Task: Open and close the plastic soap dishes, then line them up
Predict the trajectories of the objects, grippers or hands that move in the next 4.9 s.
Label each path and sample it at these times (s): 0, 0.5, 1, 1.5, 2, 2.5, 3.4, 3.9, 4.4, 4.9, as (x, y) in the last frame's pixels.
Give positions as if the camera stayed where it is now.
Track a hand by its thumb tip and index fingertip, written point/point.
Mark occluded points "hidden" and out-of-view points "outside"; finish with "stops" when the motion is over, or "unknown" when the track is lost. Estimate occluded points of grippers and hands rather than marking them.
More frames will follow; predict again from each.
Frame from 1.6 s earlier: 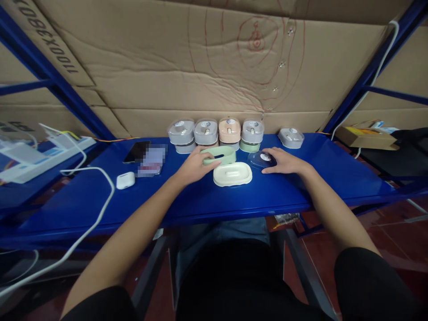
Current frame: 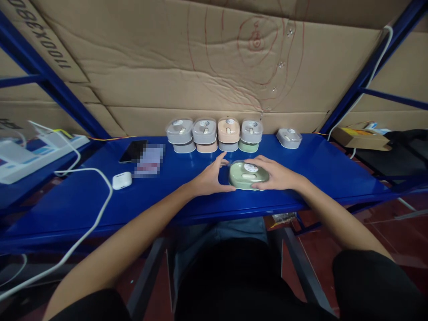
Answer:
green soap dish: (248, 176) (283, 152) (304, 138) (307, 140) stops
gray soap dish: (251, 131) (251, 131) (251, 131) (251, 132) (259, 139) (235, 172) (232, 177) (236, 172) stops
left hand: (236, 190)/(229, 151) (235, 184)/(230, 156) (234, 185)/(230, 158) (235, 186)/(231, 159) (231, 172)/(226, 150) (234, 186)/(229, 151) (215, 163)/(211, 163) (233, 184)/(232, 171) (234, 192)/(231, 158) (234, 192)/(227, 149)

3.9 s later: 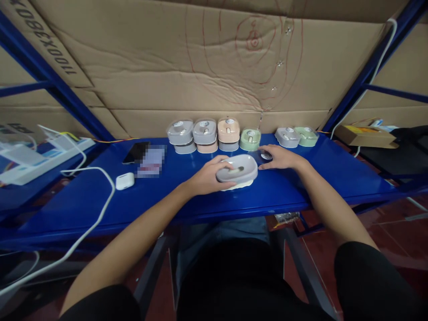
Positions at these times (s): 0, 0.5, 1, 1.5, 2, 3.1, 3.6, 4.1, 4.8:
gray soap dish: (237, 171) (237, 174) (235, 173) (238, 173) (306, 156) (311, 128) stops
green soap dish: (250, 140) (250, 140) (250, 140) (250, 140) (250, 140) (250, 141) (248, 170) (240, 174) (240, 178)
left hand: (233, 184)/(232, 171) (235, 191)/(232, 158) (235, 192)/(227, 149) (235, 191)/(228, 152) (233, 182)/(230, 156) (234, 183)/(233, 163) (236, 190)/(230, 154) (234, 185)/(238, 176) (220, 167)/(218, 161)
right hand: (257, 170)/(254, 152) (253, 167)/(250, 145) (235, 185)/(224, 161) (242, 190)/(232, 161) (305, 163)/(310, 144) (240, 155)/(243, 139) (243, 180)/(237, 155) (252, 161)/(254, 144) (254, 167)/(257, 146)

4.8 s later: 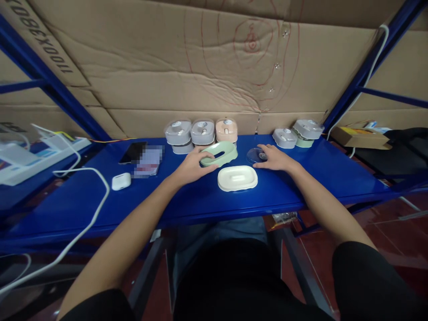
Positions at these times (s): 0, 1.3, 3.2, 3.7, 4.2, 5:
green soap dish: (304, 142) (304, 142) hidden (290, 142) (279, 143) (279, 143)
gray soap dish: (285, 138) (285, 138) hidden (270, 143) (259, 143) (257, 143)
gray soap dish: (308, 129) (308, 129) hidden (293, 130) (280, 130) (282, 130)
green soap dish: (237, 178) (236, 176) hidden (273, 130) (260, 130) (258, 130)
left hand: (218, 167)/(216, 161) (235, 193)/(227, 155) (230, 183)/(228, 160) (230, 183)/(228, 161) (230, 183)/(227, 161) (231, 183)/(229, 165)
right hand: (252, 167)/(255, 146) (237, 188)/(225, 164) unknown

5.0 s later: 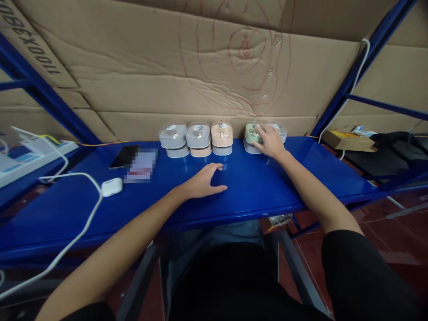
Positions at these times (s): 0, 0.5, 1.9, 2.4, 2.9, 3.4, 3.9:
peach soap dish: (222, 135) (222, 135) (228, 174) (228, 180) (228, 180) (234, 178) (232, 174)
left hand: (227, 187)/(224, 168) (227, 187)/(225, 168) (227, 188)/(223, 155) (217, 168)/(216, 165) (220, 174)/(218, 168) (228, 192)/(226, 163) (227, 190)/(220, 151)
right hand: (251, 141)/(253, 127) (227, 150)/(225, 125) (234, 167)/(231, 150) (242, 155)/(243, 151) (242, 159)/(245, 150) (238, 162)/(238, 144) (235, 176)/(226, 153)

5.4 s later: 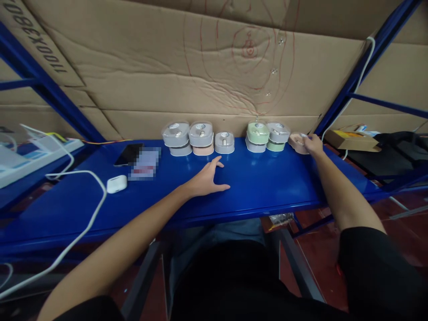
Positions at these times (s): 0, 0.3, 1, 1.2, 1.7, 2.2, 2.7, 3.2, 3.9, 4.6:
gray soap dish: (225, 143) (225, 143) (222, 143) (226, 150) (226, 171) (230, 173) (229, 179) (231, 174) (237, 176) (237, 176)
left hand: (229, 187)/(224, 157) (229, 187)/(224, 157) (229, 186)/(226, 160) (229, 183)/(224, 156) (228, 186)/(219, 147) (227, 184)/(229, 170) (215, 166)/(209, 162) (228, 185)/(226, 175) (233, 194)/(228, 154) (232, 192)/(224, 154)

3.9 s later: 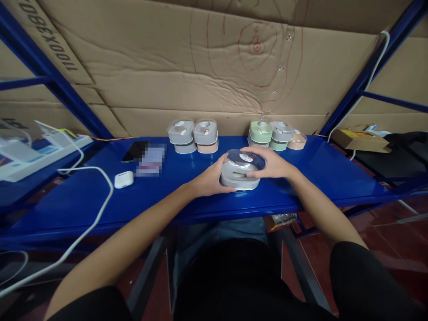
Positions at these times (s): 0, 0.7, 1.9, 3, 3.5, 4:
gray soap dish: (240, 174) (240, 174) (251, 177) (319, 153) (299, 130) (294, 131)
left hand: (236, 192)/(232, 152) (235, 190)/(228, 152) (238, 187)/(238, 170) (237, 183)/(235, 172) (236, 184)/(234, 173) (233, 178)/(232, 166)
right hand: (246, 176)/(238, 152) (241, 183)/(231, 161) (254, 188)/(245, 164) (313, 166)/(321, 146) (298, 119)/(305, 124) (302, 123)/(297, 126)

